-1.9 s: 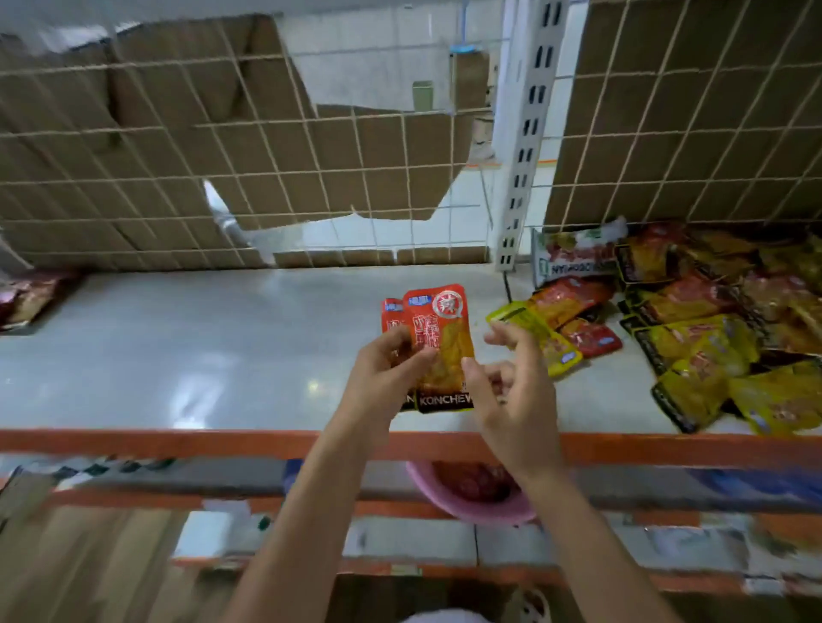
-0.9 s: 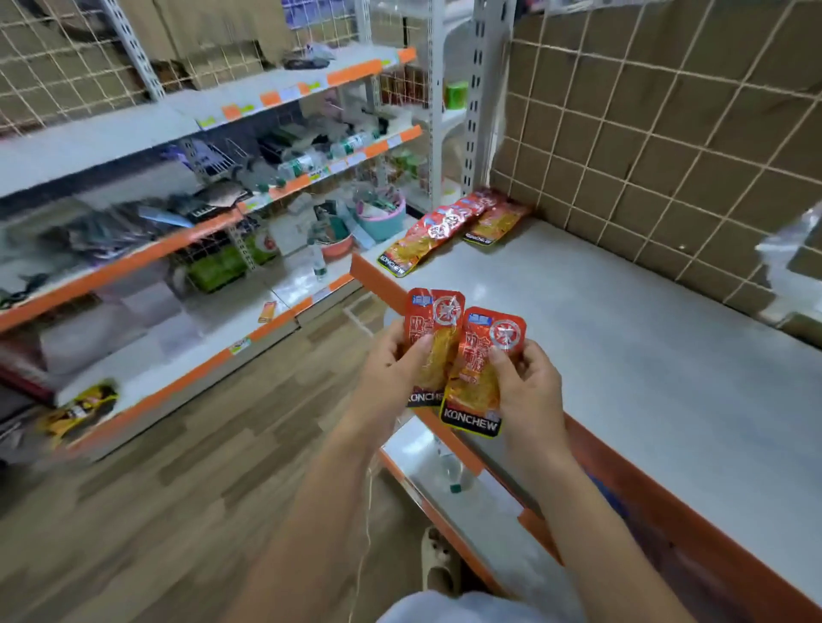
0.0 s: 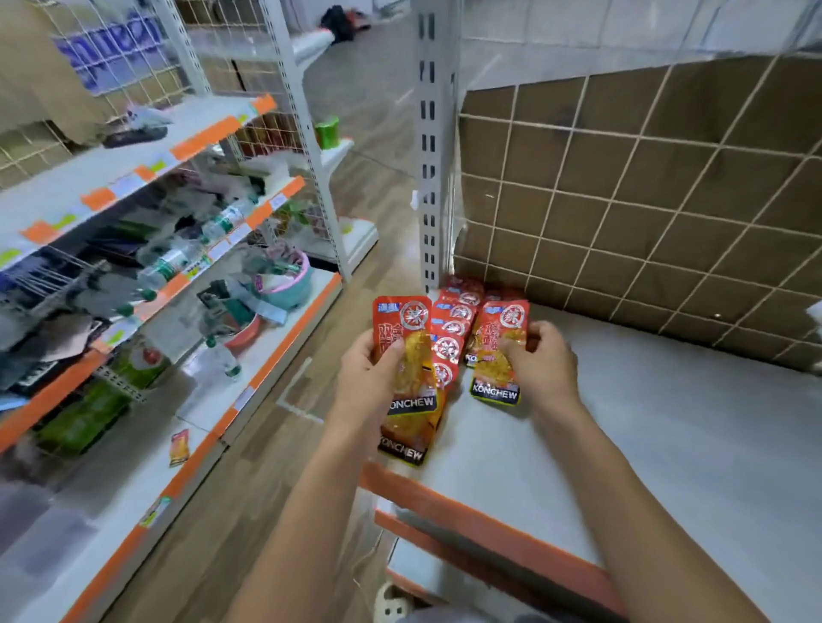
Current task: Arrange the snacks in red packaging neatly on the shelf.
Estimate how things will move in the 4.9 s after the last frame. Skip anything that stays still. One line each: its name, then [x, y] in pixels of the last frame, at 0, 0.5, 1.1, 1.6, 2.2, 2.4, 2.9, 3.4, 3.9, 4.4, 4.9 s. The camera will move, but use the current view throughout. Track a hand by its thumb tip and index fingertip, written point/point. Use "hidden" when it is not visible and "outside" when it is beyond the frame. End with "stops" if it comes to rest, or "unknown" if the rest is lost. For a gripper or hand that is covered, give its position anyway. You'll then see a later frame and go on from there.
red Konchew snack packet: [498, 351] [494, 352] [499, 320] stops
red Konchew snack packet: [405, 355] [416, 338] [451, 341] [488, 367] [481, 372] [485, 361] stops
left hand: [402, 339]/[410, 329] [418, 324]/[426, 317] [448, 324]/[454, 322] [439, 359]/[445, 339] [444, 370]/[445, 353] [445, 362]/[447, 348] [566, 407]/[577, 386] outside outside outside outside
right hand: [500, 337]/[512, 330] [496, 335]/[518, 335] [483, 322]/[479, 330] [499, 358]/[504, 357] [489, 361]/[507, 363] [507, 366]/[518, 367] [736, 553]/[760, 533] outside unknown

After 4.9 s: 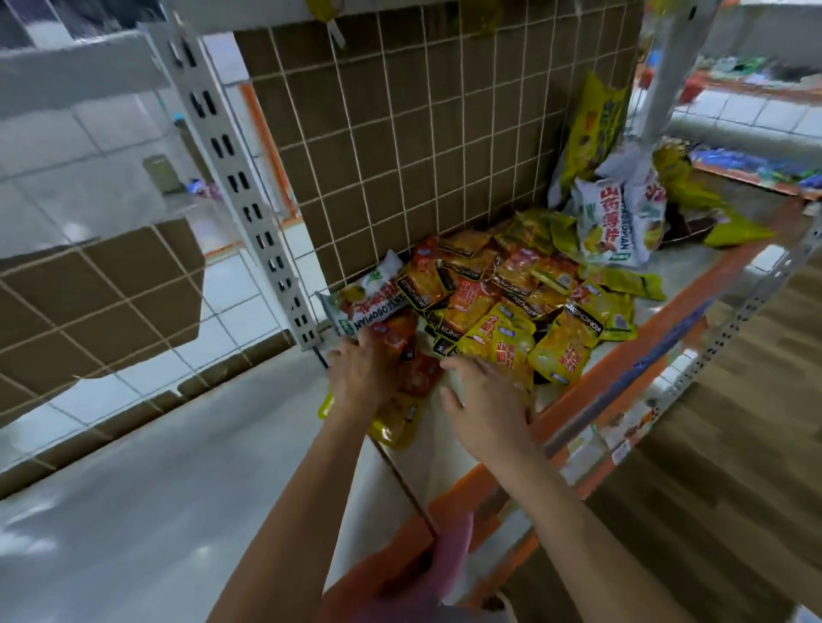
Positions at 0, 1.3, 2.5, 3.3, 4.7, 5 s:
red Konchew snack packet: [419, 375] [315, 369] outside outside outside outside
red Konchew snack packet: [392, 337] [248, 429] outside hidden outside outside
left hand: [405, 361]/[365, 333] [254, 406]/[247, 393] outside unknown
right hand: [441, 380]/[440, 354] [337, 363]/[339, 359] outside outside outside outside

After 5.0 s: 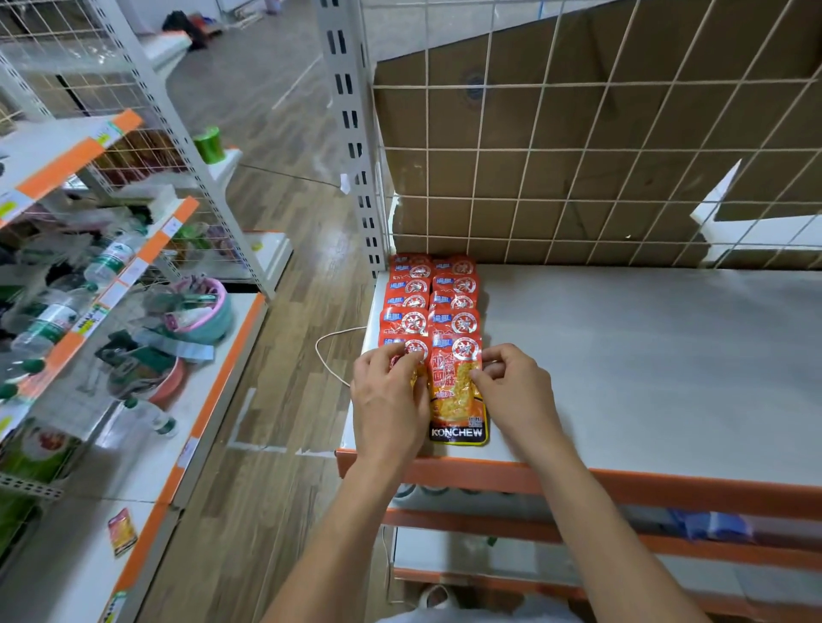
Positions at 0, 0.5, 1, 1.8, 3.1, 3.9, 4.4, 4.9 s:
red Konchew snack packet: hidden hidden outside outside outside outside outside [748, 472]
left hand: [422, 381]/[416, 355] [449, 375]/[448, 350] [768, 415]/[773, 381] outside outside outside outside [808, 507]/[706, 438]
right hand: [473, 364]/[479, 355] [525, 366]/[528, 351] outside outside outside outside outside [800, 428]/[794, 400]

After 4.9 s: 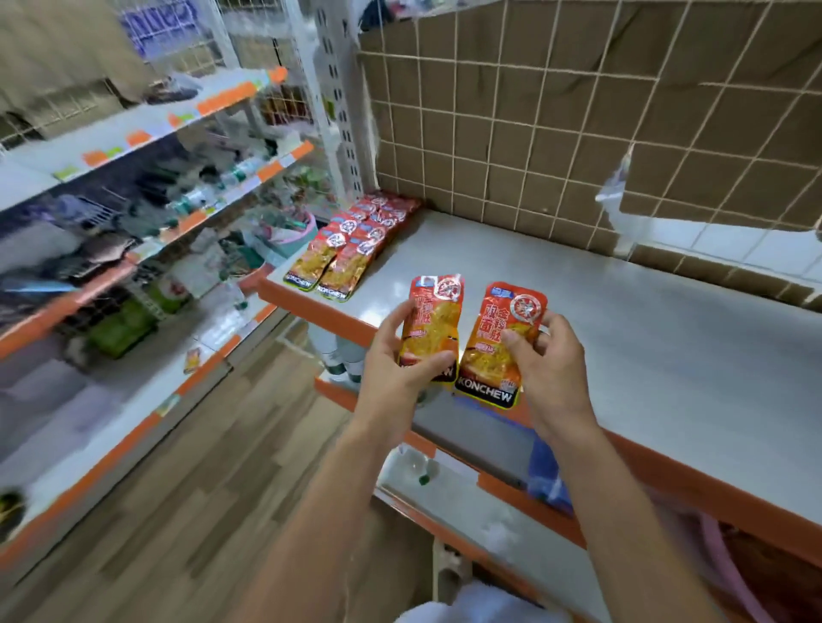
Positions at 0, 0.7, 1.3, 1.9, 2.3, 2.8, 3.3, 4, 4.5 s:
red Konchew snack packet: [501, 344] [417, 255] [346, 272] [338, 270] stops
red Konchew snack packet: [432, 328] [365, 223] [323, 208] [328, 204] [334, 203] [420, 215] [424, 225] [431, 228] [431, 228]
left hand: [454, 358]/[418, 301] [384, 241]/[363, 207] [325, 214]/[319, 201] [329, 211]/[325, 198] [333, 212]/[326, 190] [375, 222]/[379, 208] [378, 234]/[385, 225] [390, 219]/[401, 210] [533, 294]/[547, 278]
right hand: [502, 328]/[514, 313] [422, 264]/[428, 248] [358, 275]/[361, 274] [349, 273]/[358, 272] [352, 260]/[367, 262] [420, 214]/[436, 204] [427, 215]/[444, 206] [451, 229]/[466, 229] [679, 413]/[717, 402]

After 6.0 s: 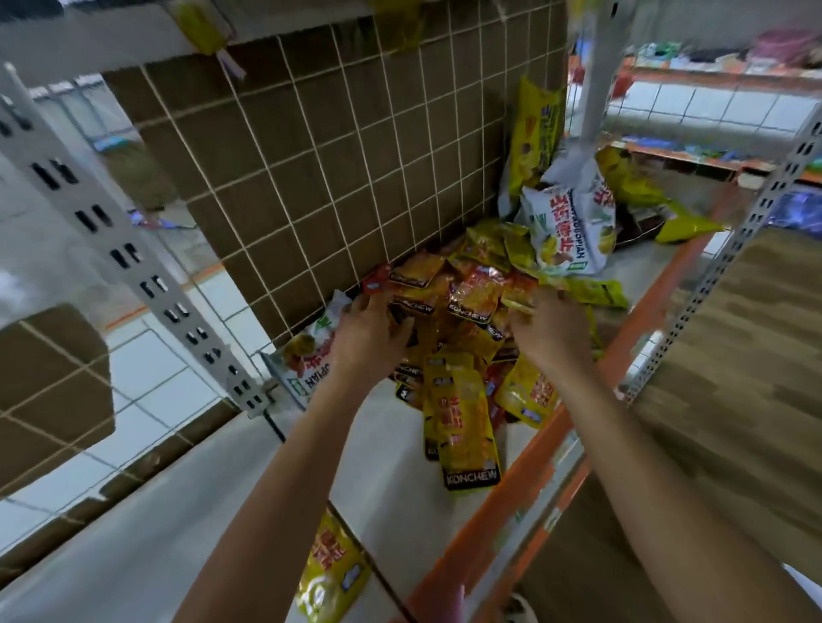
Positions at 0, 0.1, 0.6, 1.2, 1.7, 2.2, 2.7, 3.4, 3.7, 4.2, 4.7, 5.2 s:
red Konchew snack packet: [516, 303] [516, 303] [521, 291] [499, 282] [355, 447] outside hidden outside outside outside outside outside
red Konchew snack packet: [477, 294] [477, 294] [484, 283] [449, 290] [260, 498] outside hidden hidden hidden hidden hidden outside
left hand: [409, 316]/[389, 294] [423, 293]/[400, 270] [483, 295]/[461, 270] [459, 309]/[435, 286] [277, 486]/[246, 473] outside unknown
right hand: [510, 308]/[533, 299] [518, 289]/[543, 290] [512, 298]/[541, 275] [503, 294]/[496, 289] [352, 438]/[345, 403] outside unknown

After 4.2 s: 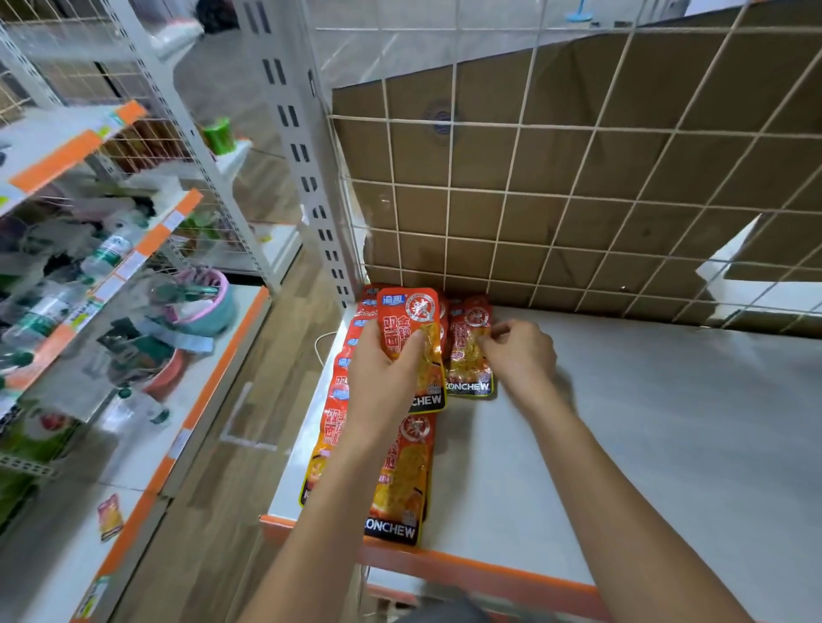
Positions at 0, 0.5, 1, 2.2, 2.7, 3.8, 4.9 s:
red Konchew snack packet: [469, 349] [471, 340] [475, 328] [475, 328] hidden hidden hidden
red Konchew snack packet: [412, 348] [457, 357] [471, 373] [476, 379] [476, 379] hidden hidden
left hand: [421, 326]/[410, 312] [445, 333]/[442, 323] [424, 377]/[419, 362] [494, 403]/[501, 373] outside outside outside
right hand: [479, 330]/[489, 330] [464, 348]/[460, 336] [479, 355]/[487, 349] [667, 456]/[679, 435] outside outside outside

